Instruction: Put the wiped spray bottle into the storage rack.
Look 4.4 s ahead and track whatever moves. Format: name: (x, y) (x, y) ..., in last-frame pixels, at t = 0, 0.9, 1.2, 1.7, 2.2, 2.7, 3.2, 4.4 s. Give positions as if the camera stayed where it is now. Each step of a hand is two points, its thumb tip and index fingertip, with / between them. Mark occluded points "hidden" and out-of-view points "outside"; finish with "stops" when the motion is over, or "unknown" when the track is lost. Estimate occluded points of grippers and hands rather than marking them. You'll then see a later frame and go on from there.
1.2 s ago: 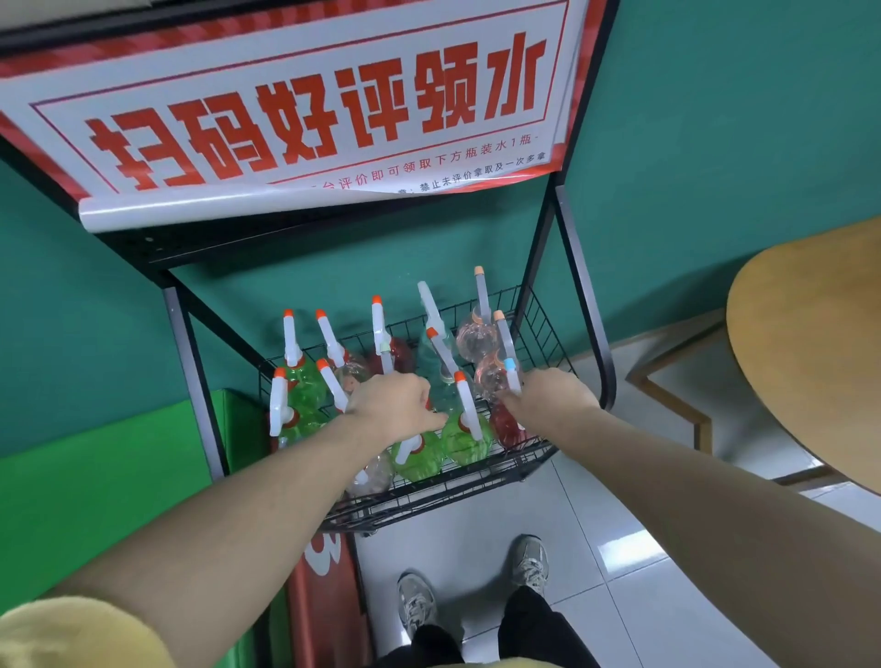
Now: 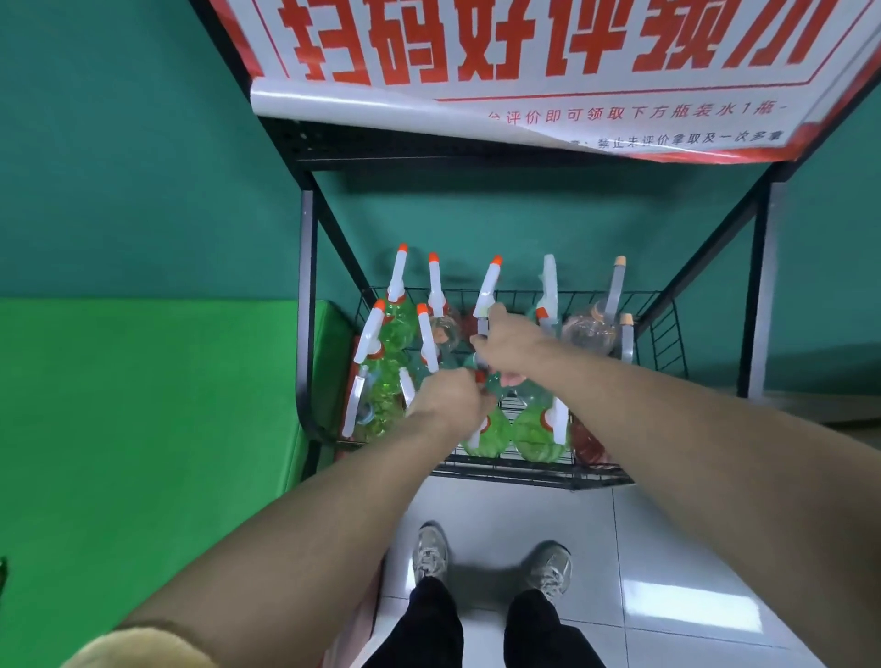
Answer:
clear pale pink spray bottle: (412, 399) (429, 423) (434, 422) (427, 419) stops
clear brownish spray bottle: (440, 324) (440, 324) (440, 324) (440, 324) (427, 300) (428, 300) (431, 285) (431, 309)
left hand: (484, 391)/(472, 406) (439, 389)/(404, 397) (426, 395)/(415, 404) (408, 304)/(387, 294) (366, 278)/(372, 274) (396, 272)/(383, 287) (376, 318)/(376, 321) (385, 290)/(381, 297)
right hand: (475, 332)/(493, 313) (415, 319)/(440, 316) (422, 323)/(439, 317) (414, 255)/(424, 248) (424, 265)/(442, 266) (423, 259)/(441, 258) (414, 314)/(434, 309) (439, 274)/(450, 273)

